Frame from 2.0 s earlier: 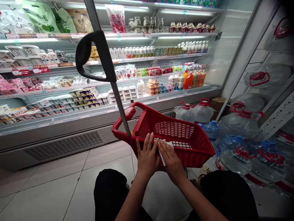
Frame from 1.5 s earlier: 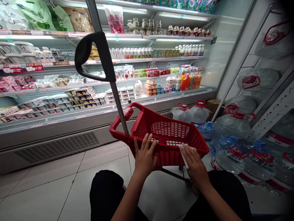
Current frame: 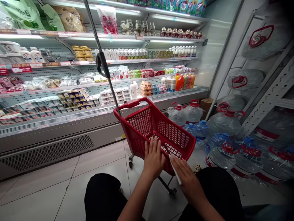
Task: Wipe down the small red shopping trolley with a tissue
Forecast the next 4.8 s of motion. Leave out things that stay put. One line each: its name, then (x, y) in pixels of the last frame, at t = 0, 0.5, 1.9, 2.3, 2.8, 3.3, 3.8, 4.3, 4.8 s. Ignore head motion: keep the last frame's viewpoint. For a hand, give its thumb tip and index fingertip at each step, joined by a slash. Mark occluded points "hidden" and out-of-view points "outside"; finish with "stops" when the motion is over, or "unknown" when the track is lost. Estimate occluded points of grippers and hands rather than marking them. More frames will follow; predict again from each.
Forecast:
small red shopping trolley: (156, 130) (156, 134) (151, 136) (154, 137) (157, 136) (159, 136) (158, 137) (156, 139) (155, 141)
white tissue: (175, 168) (184, 161) (158, 172) (170, 148) (170, 148) (166, 151) (164, 151) (184, 135) (194, 130)
left hand: (162, 153)/(159, 140) (156, 155)/(155, 144) (149, 160)/(146, 146) (156, 167)/(151, 150) (154, 165)/(147, 149) (154, 164)/(153, 150) (159, 162)/(158, 148) (156, 159)/(156, 148) (167, 160)/(168, 147)
right hand: (186, 177)/(172, 160) (193, 171)/(179, 155) (171, 178)/(154, 171) (183, 155)/(166, 147) (180, 154)/(165, 146) (177, 156)/(162, 149) (173, 155)/(160, 147) (191, 143)/(179, 132) (202, 138)/(189, 126)

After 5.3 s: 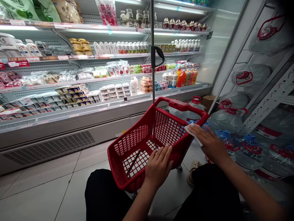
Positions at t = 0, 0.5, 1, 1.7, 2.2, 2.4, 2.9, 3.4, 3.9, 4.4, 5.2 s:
small red shopping trolley: (153, 141) (154, 139) (158, 134) (158, 132) (158, 132) (157, 132) (153, 129) (151, 128) (151, 127) (157, 126) (161, 127)
white tissue: (193, 133) (180, 136) (168, 142) (161, 148) (160, 147) (170, 141) (158, 144) (163, 136) (159, 155) (159, 153) (163, 156)
left hand: (171, 161)/(173, 147) (171, 155)/(171, 142) (163, 155)/(164, 143) (151, 161)/(154, 148) (154, 161)/(155, 148) (146, 161)/(149, 149) (145, 160)/(149, 148) (140, 158)/(142, 147) (145, 159)/(148, 145) (150, 160)/(155, 147) (156, 164)/(161, 151)
right hand: (203, 142)/(187, 129) (191, 144)/(177, 135) (177, 148)/(166, 138) (171, 153)/(158, 144) (169, 152)/(159, 141) (176, 147)/(166, 138) (166, 152)/(155, 141) (170, 142)/(160, 132) (169, 165)/(154, 152) (167, 161)/(157, 148) (165, 158)/(161, 150)

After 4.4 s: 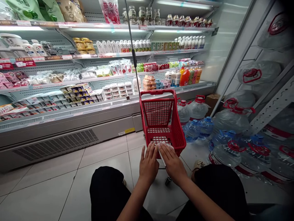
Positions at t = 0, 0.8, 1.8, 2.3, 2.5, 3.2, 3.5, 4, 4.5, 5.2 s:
small red shopping trolley: (161, 125) (165, 126) (163, 124) (161, 125) (160, 126) (158, 130) (160, 130) (164, 132) (167, 131) (168, 131)
white tissue: (162, 152) (166, 155) (167, 146) (177, 151) (180, 152) (185, 151) (184, 146) (166, 143) (165, 140) (183, 139)
left hand: (153, 159)/(158, 145) (160, 163)/(164, 149) (156, 154)/(159, 146) (170, 169)/(176, 150) (162, 161)/(172, 144) (160, 151)/(168, 137) (154, 146)/(160, 133) (157, 146)/(163, 134) (161, 146)/(163, 132) (153, 143)/(157, 130)
right hand: (170, 160)/(160, 146) (169, 157)/(164, 149) (170, 155)/(165, 145) (175, 160)/(174, 147) (179, 162)/(178, 148) (186, 156)/(185, 143) (189, 153)/(184, 139) (170, 149)/(165, 135) (165, 146)/(162, 133) (182, 145)/(179, 133)

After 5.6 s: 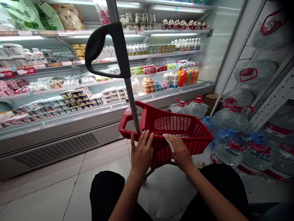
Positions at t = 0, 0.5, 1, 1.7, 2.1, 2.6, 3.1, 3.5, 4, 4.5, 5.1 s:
small red shopping trolley: (165, 133) (164, 134) (160, 134) (158, 135) (159, 134) (159, 132) (158, 131) (158, 131) (158, 130) (156, 131) (154, 126)
white tissue: (169, 142) (163, 146) (197, 147) (198, 149) (164, 147) (194, 151) (185, 164) (197, 149) (187, 157) (197, 146) (165, 154)
left hand: (149, 145)/(154, 133) (158, 151)/(161, 137) (156, 151)/(161, 139) (152, 152)/(158, 139) (152, 152)/(159, 138) (150, 147)/(154, 133) (168, 157)/(170, 144) (175, 162)/(174, 147) (166, 157)/(168, 145) (159, 154)/(160, 143) (153, 154)/(152, 141)
right hand: (173, 147)/(166, 135) (167, 150)/(162, 137) (198, 153)/(194, 140) (198, 152)/(192, 141) (167, 150)/(160, 139) (195, 155)/(190, 143) (188, 171)/(179, 158) (199, 158)/(193, 146) (189, 162)/(181, 152) (201, 146)/(196, 137) (169, 167)/(158, 153)

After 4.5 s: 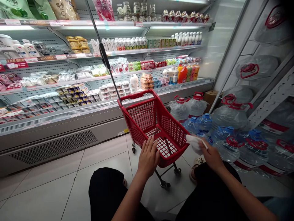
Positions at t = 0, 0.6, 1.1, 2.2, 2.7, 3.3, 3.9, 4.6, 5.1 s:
small red shopping trolley: (154, 128) (153, 123) (153, 126) (153, 128) (155, 130) (158, 131) (156, 134) (155, 134) (153, 135)
white tissue: (196, 143) (163, 151) (186, 140) (171, 137) (160, 145) (162, 140) (168, 137) (176, 131) (188, 122)
left hand: (158, 151)/(158, 141) (152, 151)/(151, 138) (153, 150)/(152, 137) (159, 158)/(158, 148) (146, 154)/(141, 142) (154, 159)/(148, 144) (160, 157)/(157, 142) (167, 154)/(165, 139) (166, 154)/(164, 139)
right hand: (199, 143)/(195, 134) (167, 164)/(157, 151) (189, 149)/(177, 144) (173, 147)/(164, 143) (165, 152)/(155, 149) (170, 149)/(160, 144) (174, 147)/(163, 141) (184, 140)/(171, 135) (198, 134)/(183, 124)

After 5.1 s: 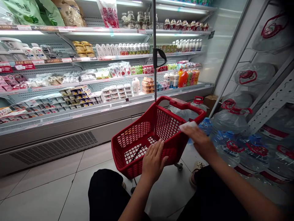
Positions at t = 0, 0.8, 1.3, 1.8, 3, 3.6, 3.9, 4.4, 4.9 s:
small red shopping trolley: (154, 138) (152, 136) (150, 136) (149, 132) (149, 130) (152, 128) (156, 130) (158, 131) (157, 132)
white tissue: (188, 126) (178, 128) (173, 129) (165, 131) (163, 146) (183, 162) (193, 171) (192, 150) (181, 158)
left hand: (166, 156)/(164, 142) (169, 156)/(165, 141) (175, 156)/(167, 139) (156, 169)/(153, 152) (141, 156)/(145, 146) (150, 156)/(157, 146) (162, 161)/(166, 150) (163, 167)/(161, 144) (173, 166)/(167, 149)
right hand: (198, 137)/(183, 128) (185, 138)/(175, 133) (179, 138)/(170, 130) (170, 140)/(160, 134) (174, 155)/(160, 149) (170, 174)/(157, 162) (197, 170)/(192, 161) (193, 159)/(186, 147) (178, 173)/(173, 158)

